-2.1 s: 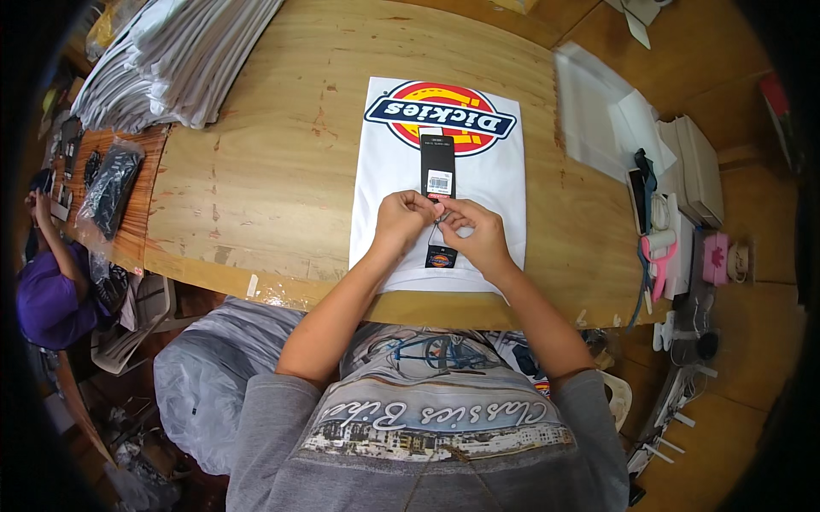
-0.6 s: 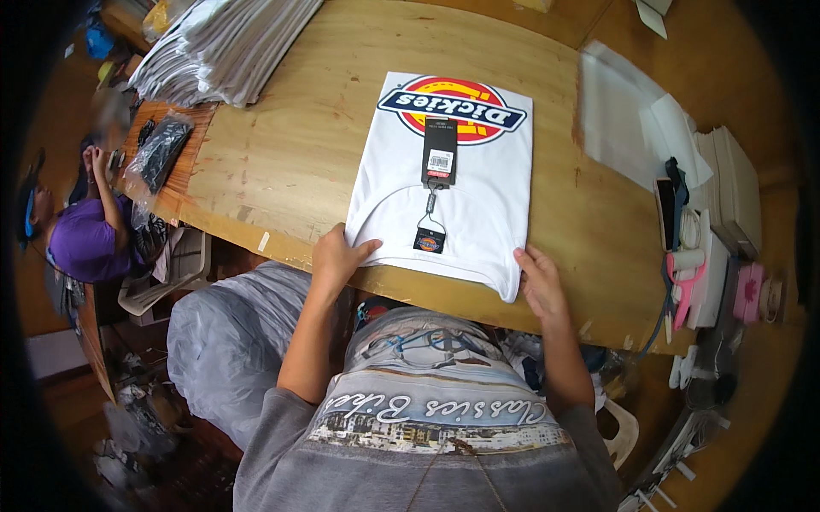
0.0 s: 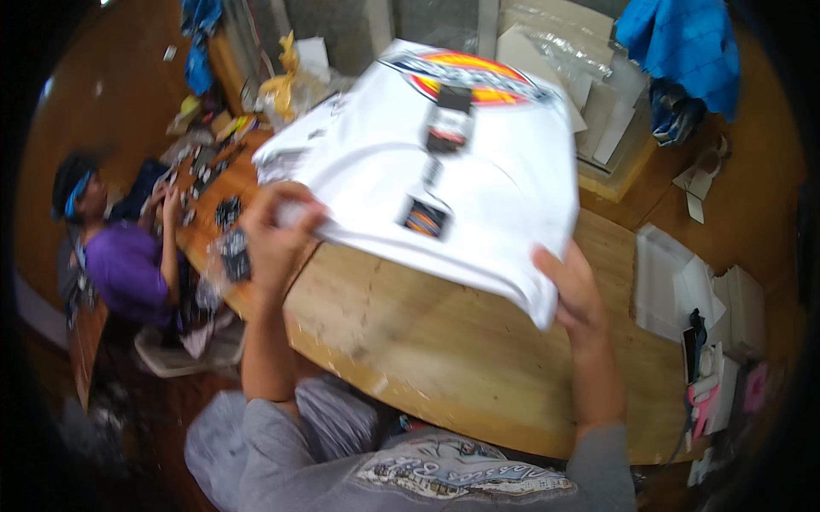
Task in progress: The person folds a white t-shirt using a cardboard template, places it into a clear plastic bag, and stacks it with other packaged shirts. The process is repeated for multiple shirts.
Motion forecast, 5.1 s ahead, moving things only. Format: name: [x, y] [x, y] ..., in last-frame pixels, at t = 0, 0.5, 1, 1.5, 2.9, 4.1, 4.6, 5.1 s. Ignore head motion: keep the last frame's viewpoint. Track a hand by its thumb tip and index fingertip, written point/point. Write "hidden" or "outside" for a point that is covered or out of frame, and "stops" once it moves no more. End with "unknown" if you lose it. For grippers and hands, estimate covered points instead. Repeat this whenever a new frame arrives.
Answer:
white Dickies shirt with hang tags: [442, 166] [355, 126] hidden hidden hidden hidden [333, 116] [333, 116]
white Dickies shirt with hang tags: hidden outside outside outside outside outside outside [492, 503]
left hand: [321, 210]/[309, 201] [268, 144]/[273, 140] [469, 341]/[469, 330] [522, 485]/[543, 489] outside outside [589, 475]/[595, 462] [279, 449]/[284, 409]
right hand: [537, 249]/[526, 220] [390, 144]/[403, 143] [513, 508]/[511, 501] outside outside outside unknown

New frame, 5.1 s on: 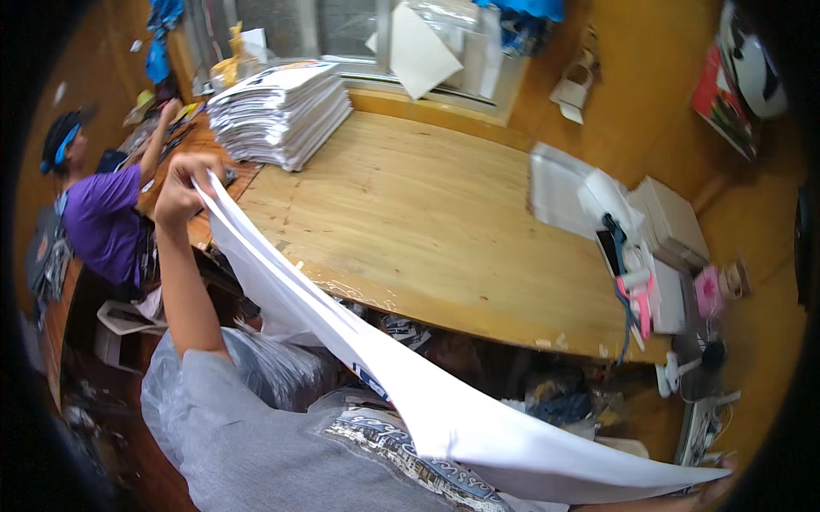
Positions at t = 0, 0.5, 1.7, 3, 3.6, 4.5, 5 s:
white Dickies shirt with hang tags: [423, 397] [479, 120] [441, 275] [447, 289] [447, 289] [428, 301] [425, 301]
small white thread snips: [637, 337] [637, 337] [637, 337] [635, 336] [542, 278] [346, 171] [341, 182]
left hand: [199, 206]/[210, 192] [265, 25]/[269, 15] [307, 255]/[300, 235] [311, 235]/[310, 214] [292, 216]/[289, 211] [320, 185]/[323, 189] [295, 184]/[300, 187]
right hand: [659, 409]/[662, 401] [746, 179]/[745, 172] [578, 312]/[587, 296] [623, 344]/[627, 338] [634, 330]/[643, 319] [342, 177]/[346, 177] [342, 186]/[341, 181]

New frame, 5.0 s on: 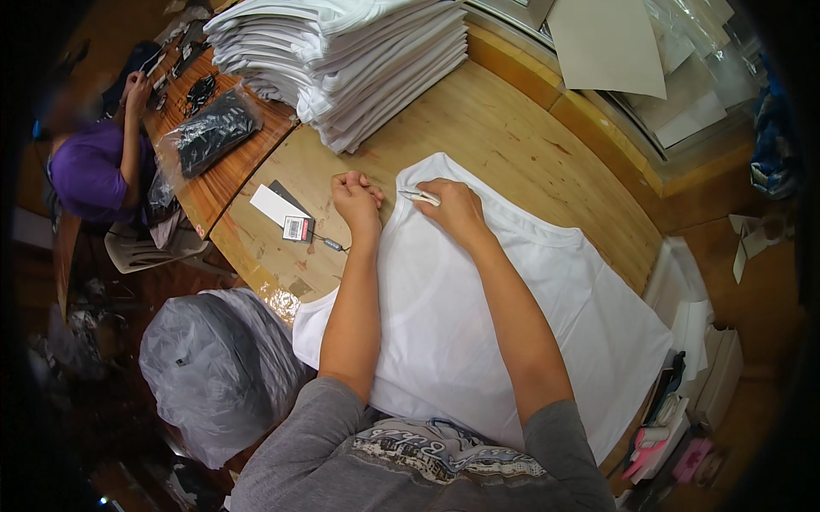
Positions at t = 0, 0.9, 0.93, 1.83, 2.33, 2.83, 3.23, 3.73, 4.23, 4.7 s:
white Dickies shirt with hang tags: [468, 314] [490, 305] [493, 303] [471, 306] [484, 315] [490, 308] [491, 304] stops
small white thread snips: [422, 197] [574, 183] stops
left hand: [349, 170]/[356, 177] [390, 167]/[388, 154] [406, 164]/[402, 149] [408, 149]/[423, 138] [447, 174]/[447, 158] [346, 277]/[333, 250] [304, 292]/[290, 284] [384, 392]/[383, 387] [277, 356]/[268, 339] [293, 348]/[291, 340]
right hand: [421, 200]/[421, 187] [647, 324]/[659, 314] [645, 336]/[657, 327] [665, 333]/[664, 337] [673, 334]/[675, 338] [619, 405]/[635, 399] [585, 473]/[586, 481] [594, 461]/[605, 460] [623, 433]/[625, 430] [707, 400]/[708, 403]

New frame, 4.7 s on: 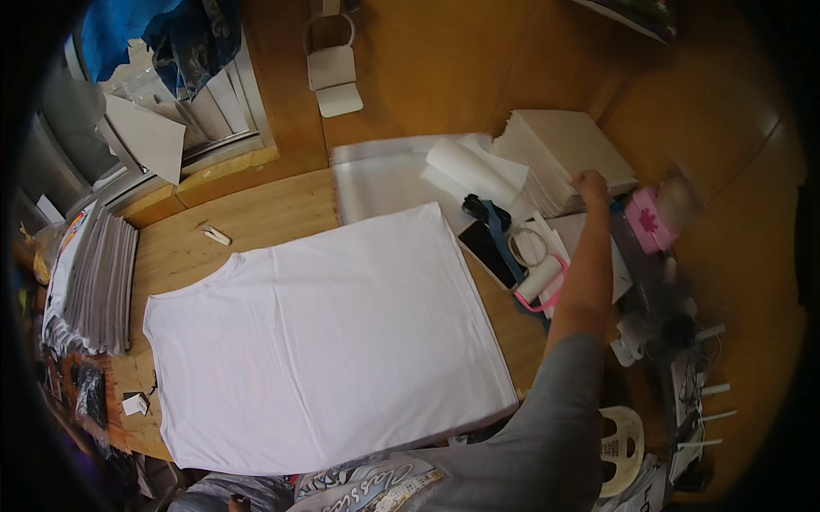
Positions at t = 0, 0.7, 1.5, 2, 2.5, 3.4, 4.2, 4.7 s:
white Dickies shirt with hang tags: [327, 339] [327, 339] [327, 339] [327, 339] [391, 297] [360, 347] [356, 345] [347, 348]
brown cardboard sheet: [573, 147] [426, 243] [225, 374] [218, 382] [210, 385] [221, 395] [203, 393] [203, 393]
left hand: [242, 488]/[239, 485] [282, 391]/[285, 367] [187, 409]/[168, 396] [230, 402]/[210, 389] [231, 405]/[214, 388] [251, 389]/[262, 357] [254, 369]/[252, 364] [255, 371]/[255, 366]
right hand: [573, 177]/[580, 177] [399, 294]/[399, 290] [291, 350]/[283, 322] [288, 350]/[280, 322] [266, 265]/[253, 247] [331, 297]/[331, 297] [293, 398]/[291, 373] [477, 291]/[480, 269]

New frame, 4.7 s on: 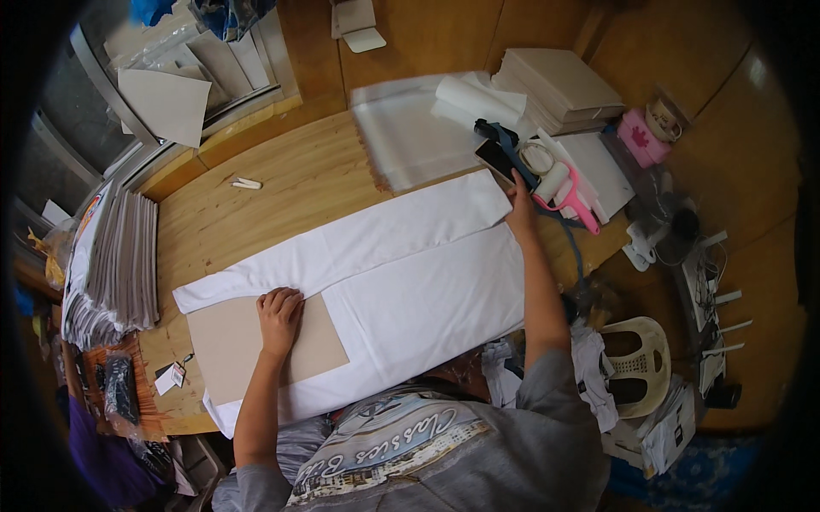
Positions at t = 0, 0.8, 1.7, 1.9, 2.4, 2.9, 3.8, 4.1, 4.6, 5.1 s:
white Dickies shirt with hang tags: [378, 288] [388, 292] [371, 293] [370, 288] [374, 284] [353, 292] [275, 316] [262, 326] [337, 293] [382, 268]
left hand: [300, 302]/[299, 296] [306, 331]/[302, 306] [297, 349]/[294, 338] [304, 319]/[297, 312] [303, 309]/[294, 303] [307, 306]/[289, 292] [234, 405]/[224, 389] [214, 384]/[206, 388] [254, 366]/[231, 346] [470, 242]/[465, 234]
right hand: [501, 200]/[501, 181] [493, 204]/[496, 189] [542, 243]/[539, 231] [519, 228]/[524, 226] [526, 228]/[533, 217] [508, 240]/[521, 216] unknown

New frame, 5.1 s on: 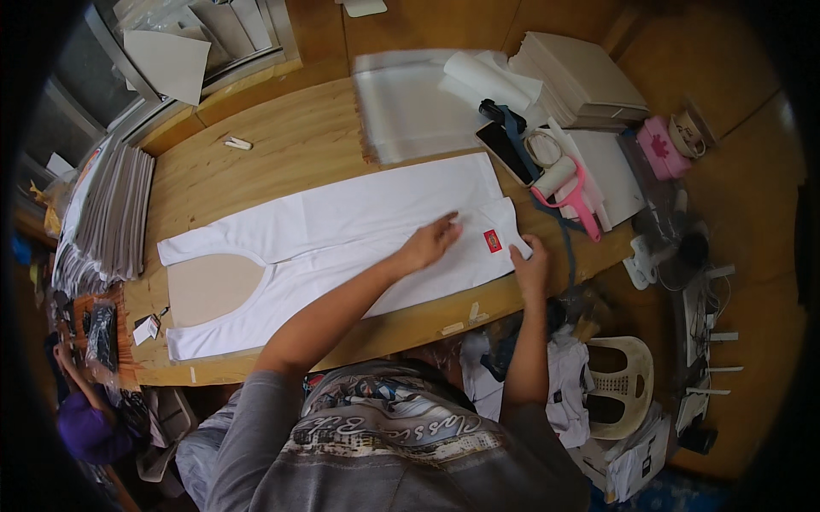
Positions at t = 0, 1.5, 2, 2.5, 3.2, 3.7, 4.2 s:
white Dickies shirt with hang tags: [352, 243] [327, 257] [310, 265] [307, 274] [296, 280] [299, 286] [301, 279]
brown cardboard sheet: [214, 287] [214, 287] [214, 287] [214, 287] [227, 256] hidden hidden
left hand: [452, 227]/[450, 218] [488, 292]/[478, 257] [482, 275]/[486, 256] [285, 325]/[252, 297] [244, 324]/[244, 319] [209, 260]/[211, 250] [209, 251]/[213, 252]
right hand: [510, 248]/[520, 239] [445, 156]/[436, 148] [478, 193]/[448, 184] [341, 92]/[335, 91] [251, 193]/[255, 186] [316, 181]/[313, 188] [315, 168]/[313, 170]

